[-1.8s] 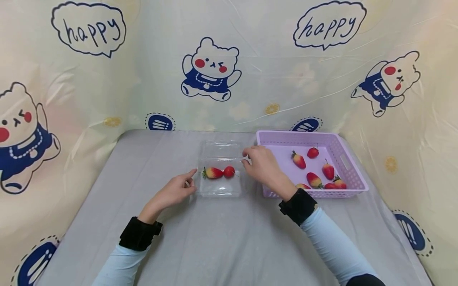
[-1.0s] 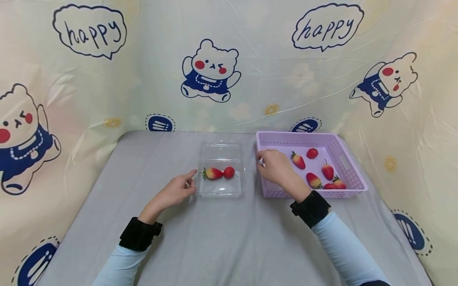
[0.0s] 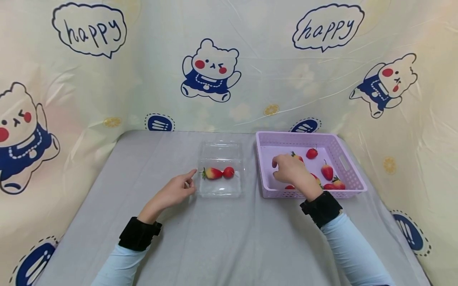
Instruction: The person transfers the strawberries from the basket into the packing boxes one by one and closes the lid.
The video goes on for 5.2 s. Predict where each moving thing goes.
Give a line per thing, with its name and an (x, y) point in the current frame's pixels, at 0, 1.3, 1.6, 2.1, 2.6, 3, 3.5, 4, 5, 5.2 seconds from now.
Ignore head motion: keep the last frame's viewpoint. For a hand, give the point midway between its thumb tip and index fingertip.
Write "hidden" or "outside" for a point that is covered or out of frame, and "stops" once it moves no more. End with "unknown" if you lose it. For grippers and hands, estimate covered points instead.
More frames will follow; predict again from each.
red strawberry: (290, 188) (290, 188) (290, 188) (292, 188) (293, 189) (295, 188) (294, 188) (294, 188) (286, 179) (284, 177)
right hand: (266, 172) (271, 182) (273, 182) (274, 182) (276, 183) (278, 183) (277, 183) (276, 182) (272, 178) (273, 177)

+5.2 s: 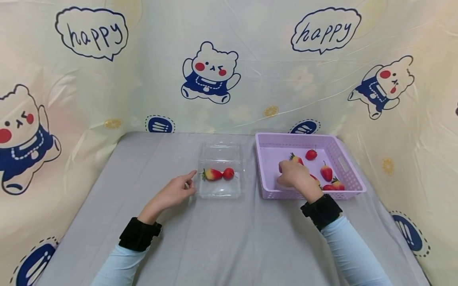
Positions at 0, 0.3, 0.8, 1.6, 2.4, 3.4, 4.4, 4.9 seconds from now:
red strawberry: (284, 178) (281, 175) (280, 173) (278, 170) (276, 169) (268, 167) (257, 168) (247, 171)
right hand: (272, 177) (271, 176) (270, 174) (268, 171) (266, 169) (258, 168) (246, 169) (236, 172)

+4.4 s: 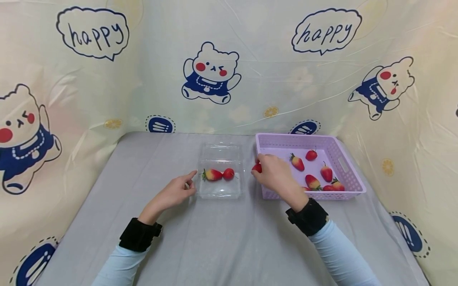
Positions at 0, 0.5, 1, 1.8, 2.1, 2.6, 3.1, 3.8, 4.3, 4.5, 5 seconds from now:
red strawberry: (258, 168) (247, 172) (239, 177) (231, 183) stops
right hand: (247, 169) (237, 172) (229, 178) (221, 186) (220, 186) (222, 184) (224, 185) (226, 183) stops

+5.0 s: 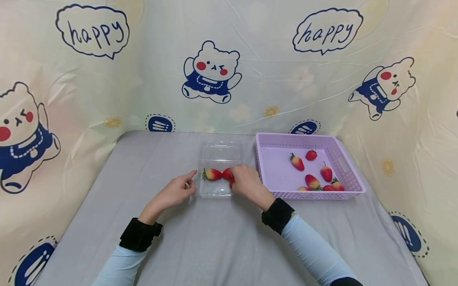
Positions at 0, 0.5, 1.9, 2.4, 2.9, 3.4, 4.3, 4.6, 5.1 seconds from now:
right hand: (227, 182) (227, 182) (229, 170) (239, 166) (247, 161) (261, 160) (277, 158) (280, 158) (286, 159)

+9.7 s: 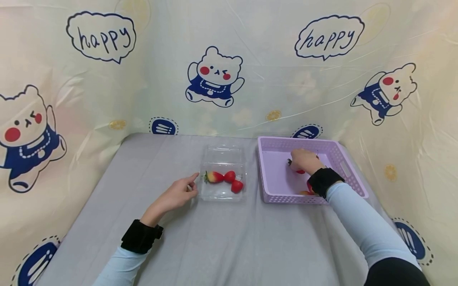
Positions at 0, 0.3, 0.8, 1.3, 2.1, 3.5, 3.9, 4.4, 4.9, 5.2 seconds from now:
red and yellow strawberry with green leaves: (296, 167) (294, 165) (290, 163) (286, 161) (280, 159) (261, 161) (256, 163) (250, 167) (243, 171) (240, 173)
right hand: (288, 165) (286, 163) (282, 161) (278, 160) (272, 161) (252, 162) (247, 164) (241, 169) (235, 175) (232, 175)

